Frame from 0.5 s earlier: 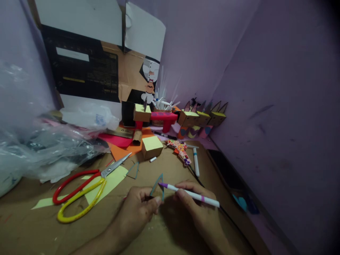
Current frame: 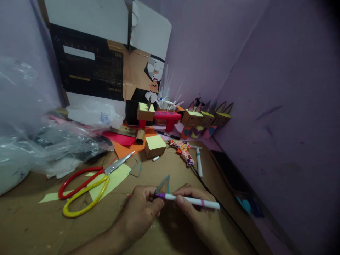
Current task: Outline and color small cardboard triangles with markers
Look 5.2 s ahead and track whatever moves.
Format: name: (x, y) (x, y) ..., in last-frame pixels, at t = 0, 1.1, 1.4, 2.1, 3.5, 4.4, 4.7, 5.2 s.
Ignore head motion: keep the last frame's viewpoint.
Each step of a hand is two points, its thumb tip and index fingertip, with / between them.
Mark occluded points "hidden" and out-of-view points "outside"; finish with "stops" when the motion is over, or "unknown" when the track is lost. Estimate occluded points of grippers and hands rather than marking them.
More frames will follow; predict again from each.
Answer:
white marker with purple tip: (189, 200) (190, 200) (195, 194) (195, 192) (208, 206) (197, 213) (198, 219) (195, 215)
cardboard triangle with blue outline: (164, 188) (163, 187) (162, 188) (162, 186) (166, 203) stops
left hand: (166, 200)/(163, 209) (167, 198)/(161, 210) (166, 195)/(160, 210) (166, 194)/(159, 209) (165, 218)/(170, 188) (163, 215)/(171, 190) stops
right hand: (176, 196)/(172, 201) (177, 194)/(175, 199) (182, 189)/(179, 192) (183, 189)/(179, 191) (198, 198)/(190, 187) (182, 209)/(177, 205) (182, 214)/(177, 212) (182, 213)/(175, 207)

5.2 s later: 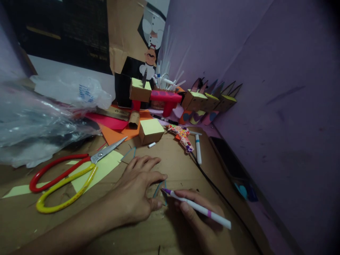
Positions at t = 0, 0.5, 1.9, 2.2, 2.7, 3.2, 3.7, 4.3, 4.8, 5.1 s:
white marker with purple tip: (196, 206) (194, 208) (194, 223) (202, 226) (199, 219) (199, 218) (196, 213) (197, 222) (196, 222) (194, 214)
left hand: (159, 204)/(168, 178) (159, 206)/(168, 177) (164, 181)/(161, 174) stops
right hand: (181, 205)/(173, 198) (181, 204)/(171, 198) (182, 216)/(174, 211) (184, 221)/(180, 221) (183, 214)/(179, 215) (185, 209)/(179, 210) (183, 208)/(177, 203) (182, 216)/(177, 218) (181, 220)/(174, 218) (181, 212)/(175, 204)

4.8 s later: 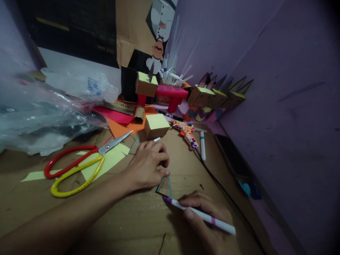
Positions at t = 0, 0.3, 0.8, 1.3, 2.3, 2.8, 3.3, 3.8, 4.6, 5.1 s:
white marker with purple tip: (199, 214) (198, 206) (205, 208) (196, 214) (198, 216) (202, 210) (198, 205) (201, 213) (198, 202) (198, 201)
left hand: (168, 174)/(166, 168) (167, 174)/(166, 168) (167, 174)/(166, 168) (167, 174)/(166, 168) (167, 173)/(166, 168) (167, 174)/(166, 168) (167, 174)/(166, 168) (168, 174)/(166, 168) (167, 172)/(166, 168) (168, 163)/(166, 166)
right hand: (184, 211)/(178, 208) (185, 203)/(179, 196) (193, 204)/(185, 201) (183, 212)/(177, 208) (184, 213)/(178, 209) (188, 205)/(181, 201) (187, 203)/(180, 199) (188, 208)/(182, 208) (185, 196)/(180, 193) (185, 196)/(180, 193)

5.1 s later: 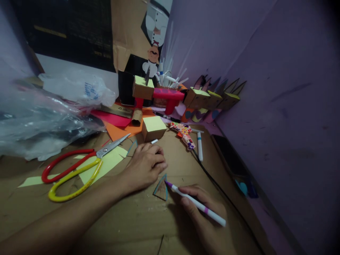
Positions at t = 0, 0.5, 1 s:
left hand: (165, 164)/(164, 167) (143, 217)/(153, 217) (146, 221)/(161, 198)

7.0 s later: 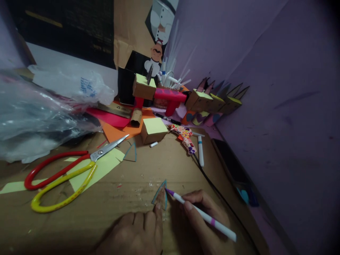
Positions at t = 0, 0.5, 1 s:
white marker with purple tip: (200, 212) (200, 212) (205, 225)
right hand: (186, 202)/(184, 211) (186, 203)/(184, 211) (188, 215)/(187, 223)

